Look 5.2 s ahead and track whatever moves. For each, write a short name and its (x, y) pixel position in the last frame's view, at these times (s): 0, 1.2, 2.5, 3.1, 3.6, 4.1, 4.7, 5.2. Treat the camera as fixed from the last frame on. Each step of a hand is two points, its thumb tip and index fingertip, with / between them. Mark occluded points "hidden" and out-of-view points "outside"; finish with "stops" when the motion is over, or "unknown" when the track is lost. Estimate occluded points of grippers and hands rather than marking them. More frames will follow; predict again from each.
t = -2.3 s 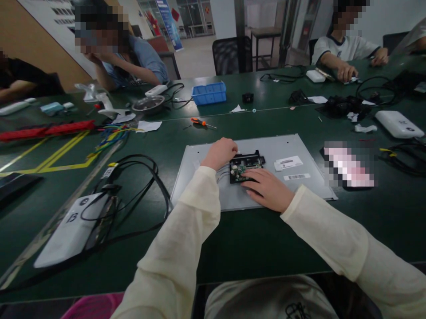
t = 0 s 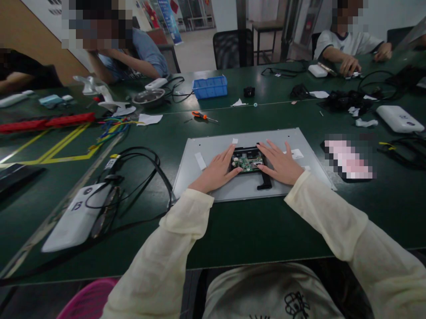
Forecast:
short white tape strip: hidden (278, 158) (267, 164) stops
left hand: (241, 171)/(236, 146) (254, 178)/(261, 164) stops
right hand: (258, 166)/(256, 146) (281, 157)/(279, 156) (268, 165)/(269, 163) (269, 164)/(268, 165) (271, 163)/(266, 162) (273, 162)/(270, 162) (270, 164)/(267, 164) (272, 164)/(268, 165)

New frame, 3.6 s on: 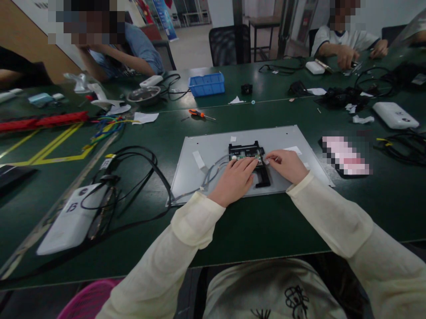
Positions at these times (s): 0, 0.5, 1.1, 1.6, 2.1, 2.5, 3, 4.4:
left hand: (252, 175)/(259, 162) (252, 176)/(259, 162) (252, 175)/(259, 162) (252, 176)/(259, 162) (252, 175)/(259, 162) (252, 175)/(259, 162) (252, 175)/(260, 162) (243, 166)/(247, 159)
right hand: (269, 160)/(264, 160) (271, 160)/(268, 160) (269, 162)/(266, 162) (270, 162)/(266, 163) (271, 161)/(266, 159) (270, 163)/(265, 161) (268, 166)/(264, 162) (262, 162)/(256, 155)

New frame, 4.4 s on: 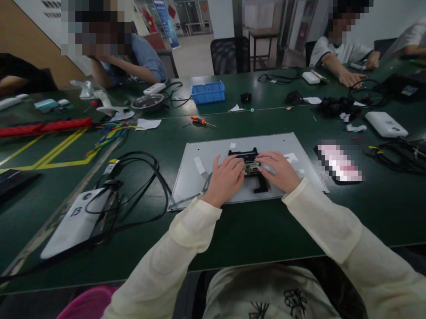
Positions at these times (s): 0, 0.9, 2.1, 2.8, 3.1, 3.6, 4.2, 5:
small square of white tape: (233, 145) (233, 145) (233, 145) (233, 145) (233, 145) (229, 144) (246, 149) (247, 149)
left hand: (243, 172)/(246, 165) (234, 166)/(236, 162) (239, 169)/(240, 164) (226, 157)/(230, 152) (226, 143)/(232, 138) (229, 145)/(231, 145) (248, 148)/(246, 151) (244, 146)/(245, 146)
right hand: (261, 168)/(255, 162) (258, 169)/(254, 158) (257, 170)/(257, 151) (263, 166)/(260, 152) (260, 168)/(256, 158) (259, 168)/(254, 158) (259, 168)/(254, 159) (260, 167)/(256, 154)

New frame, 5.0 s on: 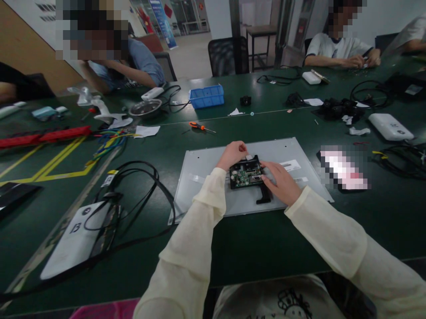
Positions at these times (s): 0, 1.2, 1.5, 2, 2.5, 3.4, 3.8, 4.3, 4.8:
long white tape strip: (197, 179) (207, 182) (208, 182) (213, 190) (217, 190) (218, 191) stops
left hand: (246, 154)/(247, 153) (202, 166)/(201, 160) (202, 175)/(203, 173) (206, 177)/(207, 176) (207, 183)/(210, 180) (217, 190)/(216, 186) (216, 190)/(213, 188) (213, 187)/(214, 187) (220, 188)/(221, 185)
right hand: (263, 177)/(259, 163) (259, 187)/(251, 176) (254, 195)/(245, 184) (244, 208)/(233, 194) (229, 227)/(221, 210) (230, 223)/(223, 208) (230, 222)/(223, 210) (231, 224)/(225, 210) (255, 186)/(247, 177)

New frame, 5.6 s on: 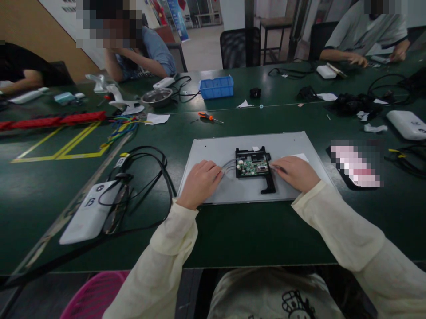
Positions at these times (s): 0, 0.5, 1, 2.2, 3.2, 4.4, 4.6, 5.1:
short white tape strip: (272, 166) (279, 164) (281, 163) (281, 163) (281, 163) (281, 163) hidden hidden
left hand: (222, 174)/(221, 175) (217, 173)/(217, 175) (244, 152)/(249, 146) (228, 153)/(229, 140) (219, 175)/(220, 162) (251, 172)/(246, 152) stops
right hand: (277, 169)/(272, 167) (284, 166)/(279, 166) (263, 185)/(254, 175) (263, 185)/(253, 175) (263, 185)/(253, 175) (263, 183)/(252, 174) (264, 176)/(256, 161) (259, 171)/(257, 152)

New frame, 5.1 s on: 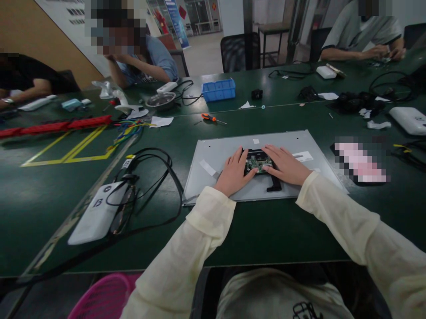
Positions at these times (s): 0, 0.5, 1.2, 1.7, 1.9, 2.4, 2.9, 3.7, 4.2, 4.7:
small square of white tape: (256, 141) (256, 141) (256, 141) (256, 141) (256, 141) (256, 141) (254, 143) (250, 146) stops
short white tape strip: hidden hidden (288, 159) (290, 155) (292, 156) (298, 157) (304, 158) (304, 158) (298, 157) (293, 156)
left hand: (256, 170)/(249, 150) (256, 170)/(248, 150) (253, 165)/(247, 149) (254, 166)/(248, 150) (253, 166)/(247, 150) (253, 166)/(246, 148) (253, 166)/(245, 149) (253, 166)/(245, 149) (254, 166)/(246, 149) (258, 170)/(259, 156)
right hand: (263, 168)/(260, 149) (266, 162)/(263, 147) (284, 162)/(280, 157) (288, 154)/(283, 152) (280, 148)/(275, 145) (256, 143)/(254, 141) (252, 143)/(254, 146) (249, 149)/(249, 151) (272, 149)/(267, 145) (292, 156)/(289, 149)

